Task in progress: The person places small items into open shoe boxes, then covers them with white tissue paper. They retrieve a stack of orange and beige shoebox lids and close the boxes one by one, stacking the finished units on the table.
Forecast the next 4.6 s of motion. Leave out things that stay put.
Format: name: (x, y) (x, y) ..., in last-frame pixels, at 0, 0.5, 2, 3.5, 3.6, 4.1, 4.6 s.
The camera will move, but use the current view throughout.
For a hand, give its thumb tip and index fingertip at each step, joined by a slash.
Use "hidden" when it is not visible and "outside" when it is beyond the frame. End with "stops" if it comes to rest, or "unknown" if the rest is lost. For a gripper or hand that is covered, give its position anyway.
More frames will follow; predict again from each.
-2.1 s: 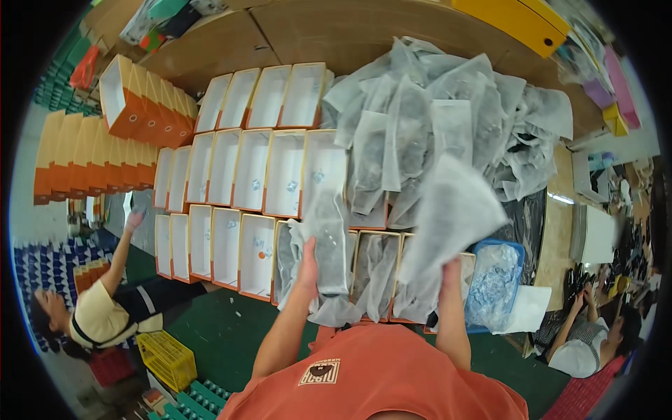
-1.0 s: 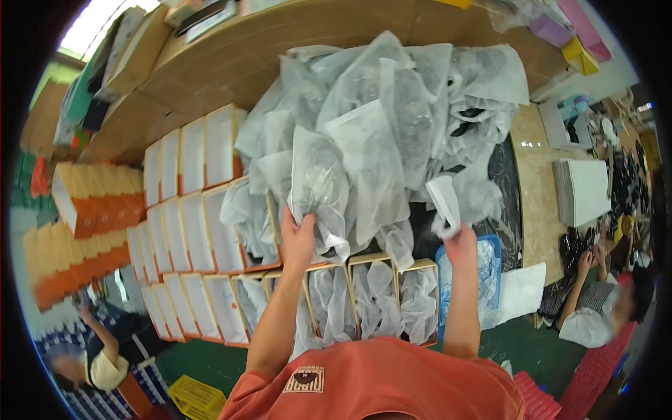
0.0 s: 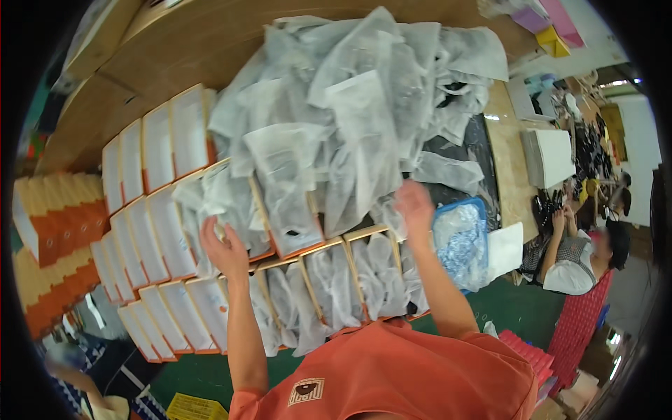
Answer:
shoe in white fabric bag: (287, 178) (279, 176) (206, 311) stops
shoe in white fabric bag: (449, 171) (437, 163) (221, 312) stops
shoe in white fabric bag: hidden hidden (281, 167) (273, 211) (273, 189) (273, 213) (273, 213)
shoe in white fabric bag: hidden hidden hidden (310, 195) (302, 176) (299, 198) (299, 198)
shoe in white fabric bag: hidden hidden hidden (248, 97) (248, 97) (236, 102) (235, 233)
shoe in white fabric bag: hidden hidden hidden (481, 84) (481, 84) (470, 79) (421, 193)
left hand: (241, 224)/(220, 210) (285, 200)/(258, 180) (216, 313)/(202, 304) (275, 214)/(259, 203) (291, 213)/(273, 191) (262, 118)/(244, 112) (217, 231)/(234, 218)
right hand: (397, 204)/(397, 198) (444, 166)/(442, 164) (386, 219)/(382, 211) (300, 202)/(297, 168) (285, 196)/(285, 162) (466, 111)/(467, 110) (413, 208)/(388, 195)

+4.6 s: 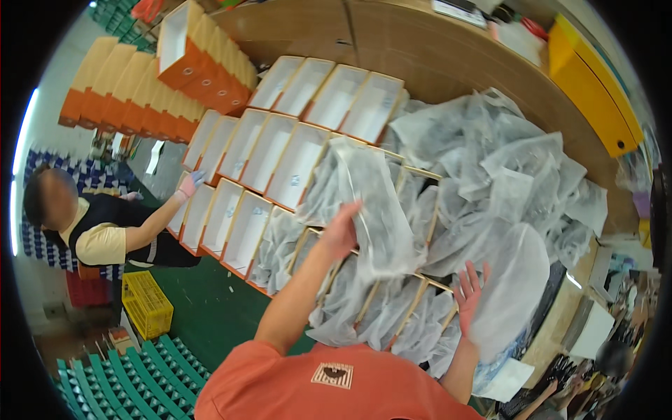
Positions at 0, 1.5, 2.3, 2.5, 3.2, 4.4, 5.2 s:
shoe in white fabric bag: (375, 210) (297, 164) stops
shoe in white fabric bag: (506, 281) (305, 174) stops
shoe in white fabric bag: (506, 199) (476, 241) (368, 102) stops
shoe in white fabric bag: hidden (526, 264) (388, 106) stops
shoe in white fabric bag: hidden (428, 134) (428, 134) (428, 134) (395, 156) (332, 93) (332, 93)
shoe in white fabric bag: hidden hidden hidden hidden (536, 276) (342, 97) (342, 97)
left hand: (354, 197)/(370, 199) (455, 242)/(454, 229) (370, 107)/(359, 95) (403, 125)/(398, 108) (382, 150)/(380, 145) (393, 132)/(397, 117) (450, 258)/(452, 256)
right hand: (493, 289)/(482, 269) (522, 298)/(517, 285) (347, 122)/(354, 116) (531, 240)/(538, 236) (536, 291)/(532, 280) (490, 278)/(493, 268) (515, 278)/(512, 270)

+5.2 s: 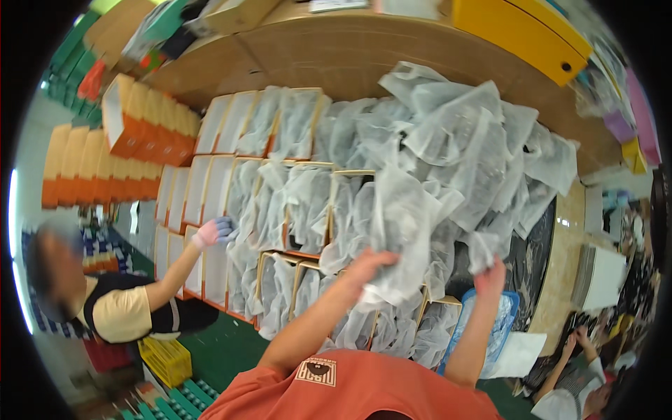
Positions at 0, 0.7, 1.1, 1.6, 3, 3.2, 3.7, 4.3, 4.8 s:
shoe in white fabric bag: (404, 231) (320, 300) (336, 300) (387, 281) (237, 107) (227, 113) (237, 118) stops
shoe in white fabric bag: (489, 239) (362, 331) (371, 330) (413, 346) (246, 124) (231, 120) (245, 119) stops
shoe in white fabric bag: hidden hidden hidden hidden hidden (454, 131) (454, 131) (448, 119) (365, 312)
shoe in white fabric bag: hidden hidden hidden hidden hidden hidden (535, 215) (499, 253) (495, 278)
left hand: (391, 253)/(399, 249) (279, 321)/(291, 314) (314, 310)/(307, 295) (375, 322)/(375, 304) (238, 122)/(218, 115) (221, 127)/(210, 116) (328, 108)/(332, 94) (420, 121)/(413, 107) (344, 301)/(361, 301)
right hand: (493, 252)/(490, 244) (361, 315)/(363, 307) (366, 340)/(376, 321) (363, 363)/(392, 348) (498, 224)/(511, 215) (503, 231)/(515, 223) (532, 207)/(536, 218) (502, 263)/(500, 255) (483, 309)/(475, 291)

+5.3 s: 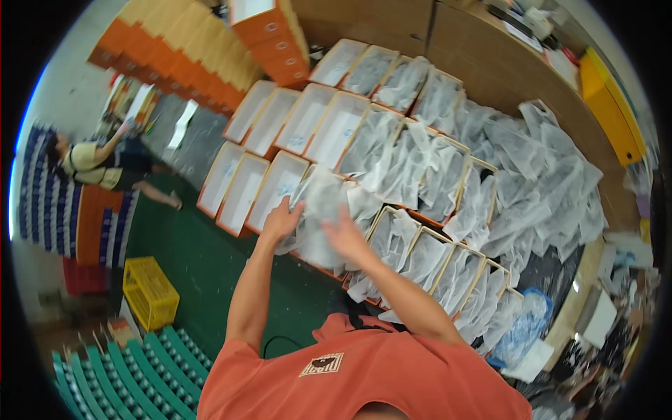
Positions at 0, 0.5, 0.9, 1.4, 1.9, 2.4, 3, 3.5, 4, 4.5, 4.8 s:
shoe in white fabric bag: (304, 210) (313, 199) (311, 201) (307, 204) (304, 206) (304, 206) hidden hidden hidden hidden hidden
shoe in white fabric bag: hidden (517, 149) (517, 149) (497, 183) (410, 263) (274, 183) (267, 192) (267, 192) (267, 192) (267, 192) hidden
shoe in white fabric bag: hidden hidden (569, 233) (559, 241) (466, 252) (282, 192) (282, 192) (282, 192) (282, 192) (282, 192) hidden
shoe in white fabric bag: hidden hidden hidden hidden hidden hidden (493, 132) (499, 140) (449, 199) (305, 222) (235, 199)
shoe in white fabric bag: hidden hidden hidden hidden hidden hidden hidden (562, 235) (535, 254) (444, 238) (258, 199)
left hand: (302, 209)/(288, 199) (317, 203)/(307, 191) (478, 130)/(472, 138) (456, 168)/(463, 171) (390, 240)/(402, 242) (269, 203)/(261, 191) (352, 170)/(343, 154) (516, 158)/(515, 143) (430, 211)/(428, 207) (296, 224)/(304, 224) (235, 201)/(229, 194)
right hand: (330, 229)/(338, 213) (508, 267)/(509, 262) (582, 233)/(591, 235) (558, 248)/(563, 244) (480, 259)/(481, 247) (252, 211)/(261, 189) (538, 263)/(541, 264) (560, 235)/(562, 243) (532, 280)/(530, 267) (440, 249)/(449, 239) (253, 212)/(269, 198)

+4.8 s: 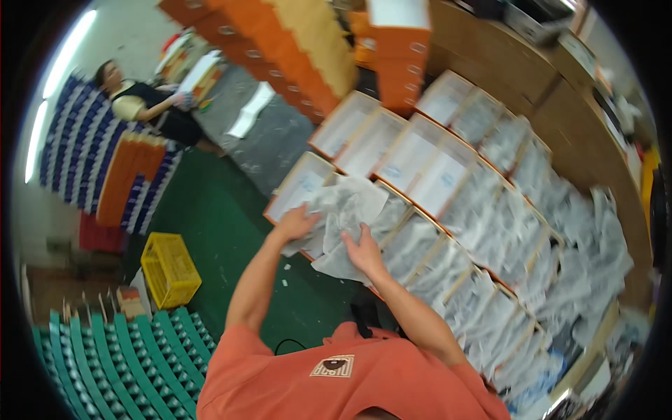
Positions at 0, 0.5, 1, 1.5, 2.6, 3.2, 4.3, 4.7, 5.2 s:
shoe in white fabric bag: (320, 215) (307, 195) hidden hidden (328, 205) stops
shoe in white fabric bag: (352, 226) (334, 210) stops
shoe in white fabric bag: hidden hidden (575, 224) (558, 244) (428, 162) hidden (432, 186) stops
shoe in white fabric bag: (591, 320) (591, 320) (591, 320) (571, 324) (449, 196) stops
shoe in white fabric bag: hidden hidden hidden hidden hidden hidden (469, 292) (382, 161) (403, 160)
shoe in white fabric bag: hidden hidden hidden hidden hidden hidden (534, 324) (417, 176) (414, 171)
left hand: (319, 217)/(309, 205) (307, 207)/(299, 202) (543, 229)/(543, 218) (569, 233)/(563, 235) (432, 194)/(434, 173) (547, 244)/(550, 230) (462, 279)/(467, 286) (393, 152)/(378, 142) (402, 165)/(403, 150)
right hand: (349, 241)/(364, 228) (493, 322)/(499, 312) (573, 333)/(573, 338) (571, 330)/(567, 324) (448, 266)/(457, 239) (585, 312)/(586, 315) (538, 336)/(540, 325) (425, 185)/(434, 174) (517, 315)/(525, 308)

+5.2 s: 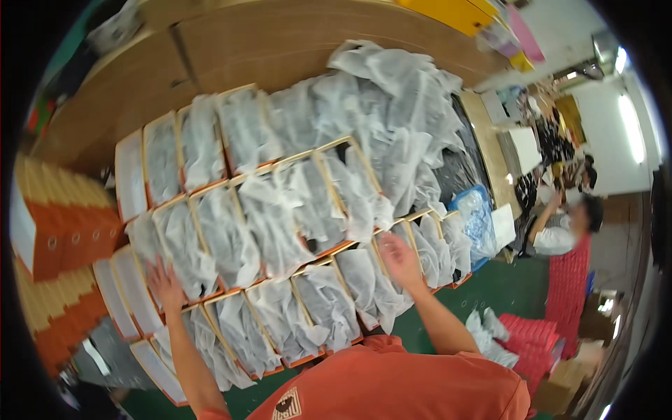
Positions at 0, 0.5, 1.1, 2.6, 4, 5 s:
shoe in white fabric bag: hidden (400, 166) (404, 180) (131, 301) hidden hidden
shoe in white fabric bag: hidden (445, 141) (437, 174) (135, 287) hidden hidden
shoe in white fabric bag: hidden hidden hidden hidden (388, 179) (373, 313)
left hand: (169, 271)/(157, 260) (379, 201)/(365, 179) (400, 180)/(395, 176) (169, 300)/(149, 296) (417, 197)/(401, 194) (360, 316)/(356, 302)
right hand: (380, 251)/(381, 234) (445, 163)/(451, 156) (441, 173)/(440, 169) (378, 235)/(377, 223) (419, 132)/(428, 129) (440, 154)/(434, 136)

